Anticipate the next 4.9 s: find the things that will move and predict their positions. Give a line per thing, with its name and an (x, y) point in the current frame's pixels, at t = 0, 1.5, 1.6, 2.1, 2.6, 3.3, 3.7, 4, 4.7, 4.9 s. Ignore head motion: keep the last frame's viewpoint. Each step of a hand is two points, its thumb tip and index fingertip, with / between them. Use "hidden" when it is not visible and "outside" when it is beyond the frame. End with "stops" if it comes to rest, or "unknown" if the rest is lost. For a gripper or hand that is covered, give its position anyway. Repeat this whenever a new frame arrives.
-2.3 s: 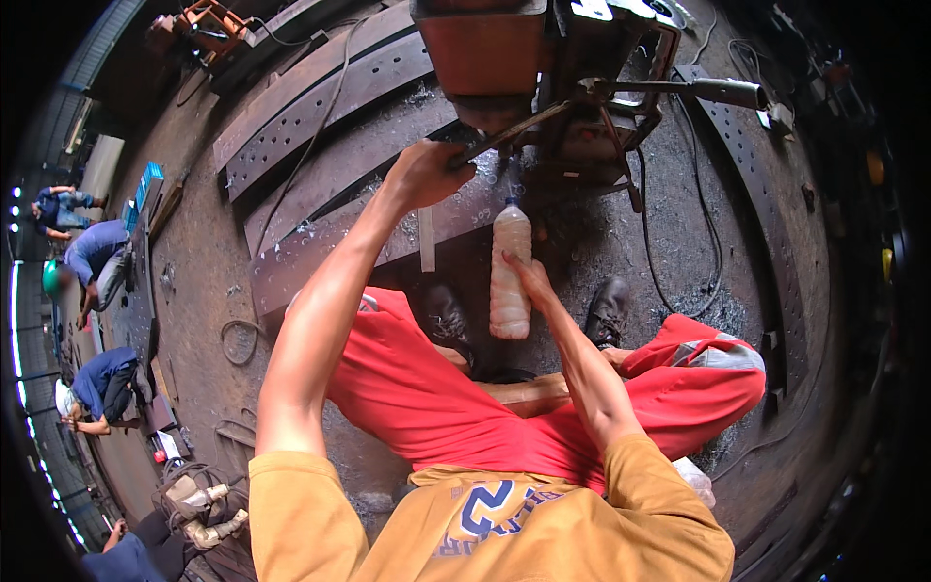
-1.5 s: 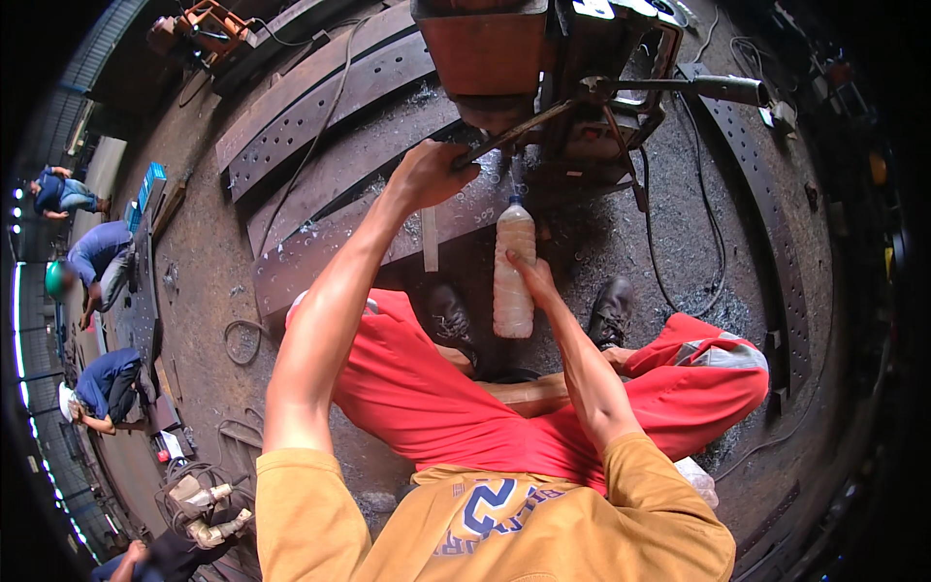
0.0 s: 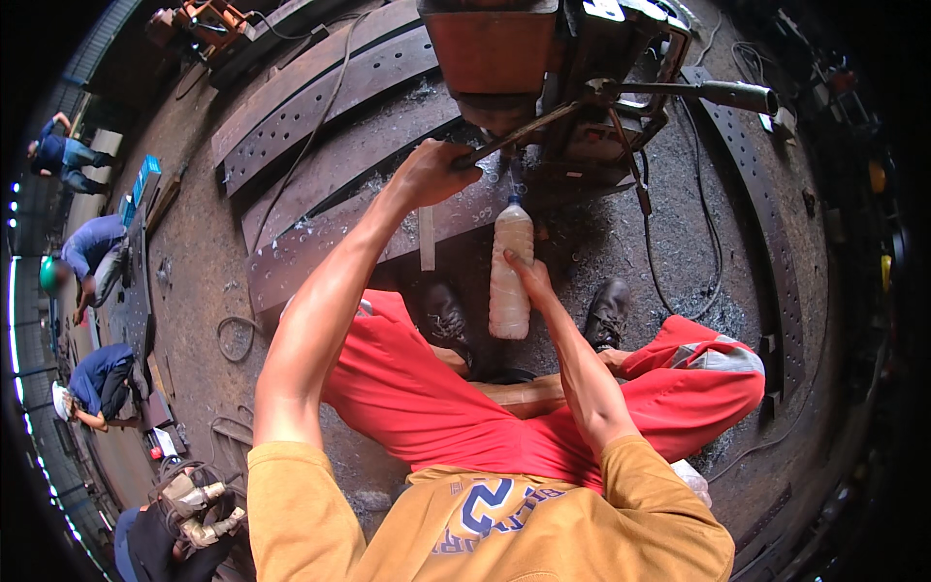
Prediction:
left hand: (478, 172)/(468, 166) (478, 173)/(464, 172) (480, 172)/(466, 171) (478, 176)/(469, 169) (480, 176)/(471, 170) (488, 173)/(493, 164) (490, 171)/(487, 167) (492, 171)/(491, 164) (497, 172)/(490, 162) (477, 177)/(471, 170)
right hand: (509, 253)/(507, 259) (508, 252)/(505, 260) (509, 252)/(506, 258) (509, 253)/(506, 259) (507, 253)/(505, 258) (505, 274)/(527, 244) (512, 287)/(524, 253) (519, 292)/(521, 264) (633, 243)/(633, 246) (658, 225)/(652, 221)

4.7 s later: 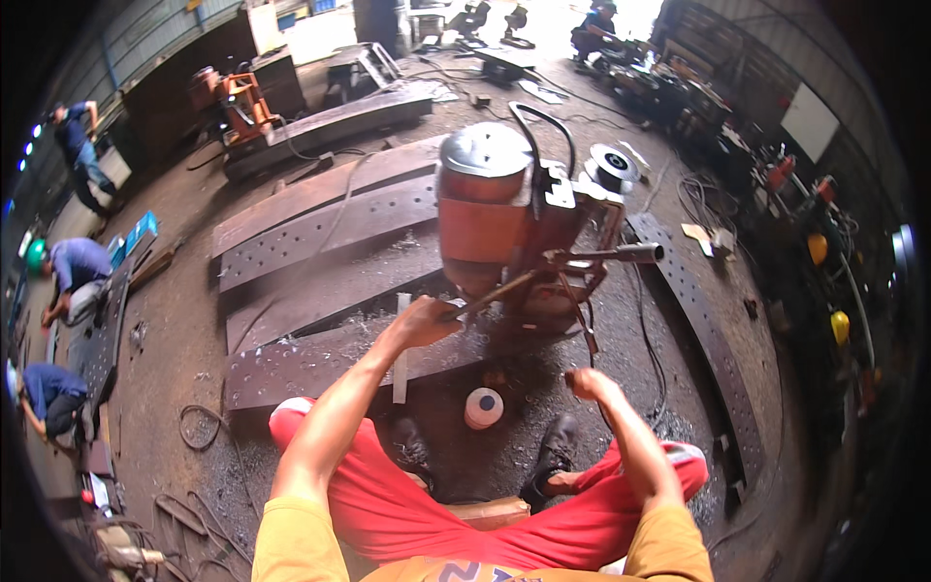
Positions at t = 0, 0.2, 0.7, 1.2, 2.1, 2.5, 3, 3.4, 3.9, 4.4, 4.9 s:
left hand: (460, 327)/(454, 319) (443, 330)/(438, 324) (441, 321)/(436, 315) (443, 332)/(435, 327) (446, 332)/(439, 326) (446, 330)/(437, 327) (448, 329)/(440, 325) (451, 330)/(442, 327) (452, 329)/(443, 327) (454, 330)/(450, 325) (426, 300)/(423, 312)
right hand: (572, 382)/(573, 385) (593, 364)/(588, 361) (602, 359)/(607, 351) (608, 332)/(612, 326) (620, 307)/(619, 296) (628, 284)/(636, 249) (654, 253)/(635, 232) (653, 252)/(636, 228) (659, 251)/(640, 230) (661, 251)/(640, 230) (629, 231)/(616, 242)

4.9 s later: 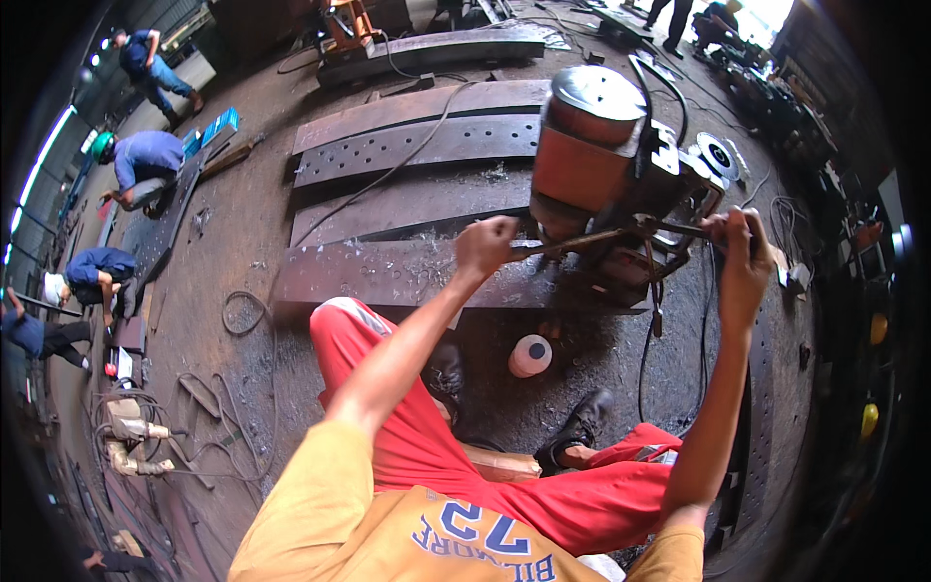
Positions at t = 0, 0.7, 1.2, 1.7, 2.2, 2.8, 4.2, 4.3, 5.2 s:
flat metal strip: (455, 316) (455, 316) (455, 316) (455, 316) (455, 316) (465, 267) (522, 281) (516, 285) (508, 247)
three-spoke drill feed handle: (644, 226) (632, 221) (643, 219) (637, 223) (640, 228) (616, 215) (633, 227) stops
left hand: (512, 228)/(506, 240) (794, 321)/(789, 314) (618, 364)/(623, 353) (520, 316)/(517, 317) (599, 311)/(594, 312) (454, 308)/(453, 307) (476, 303)/(470, 306) (473, 314)/(468, 317) (477, 285)/(473, 288)
right hand: (737, 216)/(721, 223) (753, 357)/(761, 356) (747, 251)/(756, 239) (715, 289)/(719, 292) (706, 292)/(709, 295) (692, 290)/(692, 297) (698, 293)/(699, 303) stops

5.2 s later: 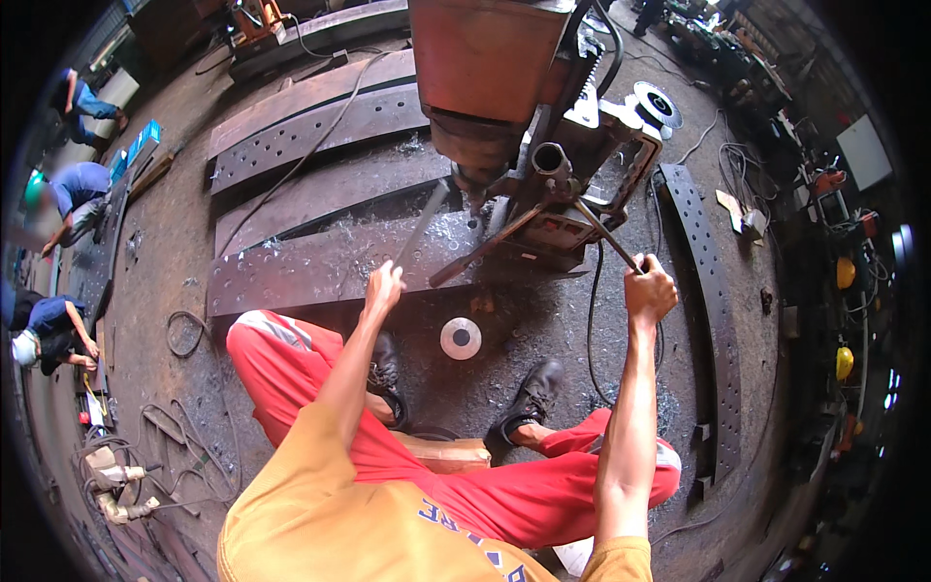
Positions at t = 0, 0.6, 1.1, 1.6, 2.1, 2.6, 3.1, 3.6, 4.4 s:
flat metal strip: (420, 227) (446, 256) (430, 243) (407, 227) (416, 253) (372, 267) (378, 308) stops
three-spoke drill feed handle: (563, 191) (562, 186) (563, 178) (570, 184) (561, 186) (550, 185) (564, 191) (533, 173) (538, 179)
left hand: (398, 269)/(395, 272) (418, 289)/(412, 287) (405, 264)/(400, 265) (413, 258)/(406, 261) (399, 271)/(392, 272) (366, 292)/(362, 301) (337, 279)/(342, 280) (341, 267)/(356, 257) (452, 239)/(450, 222)
right hand: (640, 254)/(642, 265) (638, 253)/(641, 262) (636, 249)/(640, 258) (641, 252)/(643, 259) (640, 254)/(642, 262) (678, 240)/(673, 250) (360, 156)/(372, 143) (479, 273)/(482, 269) (541, 309)/(543, 296)

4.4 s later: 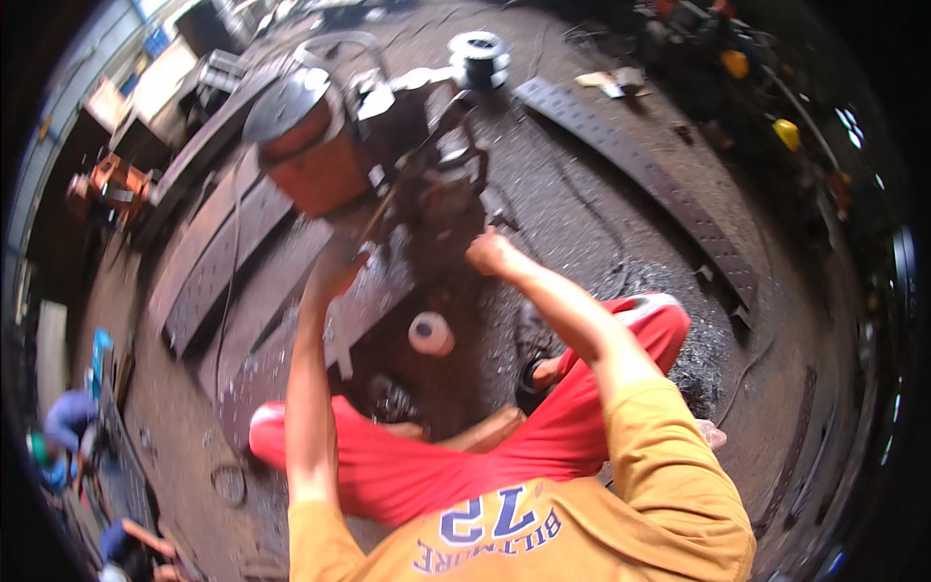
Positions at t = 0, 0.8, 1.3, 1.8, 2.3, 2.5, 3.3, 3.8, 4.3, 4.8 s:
three-spoke drill feed handle: (407, 167) (423, 162) stops
left hand: (372, 257)/(364, 246) (367, 245)/(358, 274) (369, 242)/(361, 262) (367, 241)/(359, 268) (368, 242)/(360, 268) stops
right hand: (491, 268)/(486, 257) (419, 327)/(424, 313) (417, 313)/(422, 314) stops

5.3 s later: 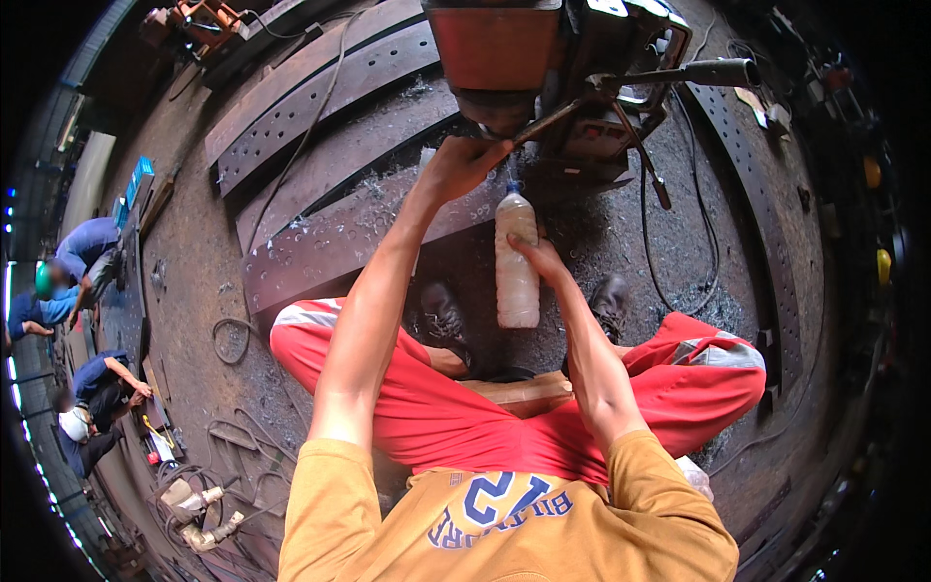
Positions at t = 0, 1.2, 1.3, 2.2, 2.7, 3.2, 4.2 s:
right hand: (510, 237)/(510, 238) (511, 235)/(512, 238) (510, 237)/(511, 240) (510, 236)/(508, 239) (508, 251)/(523, 233) (503, 282)/(525, 246) (605, 141)/(610, 141)

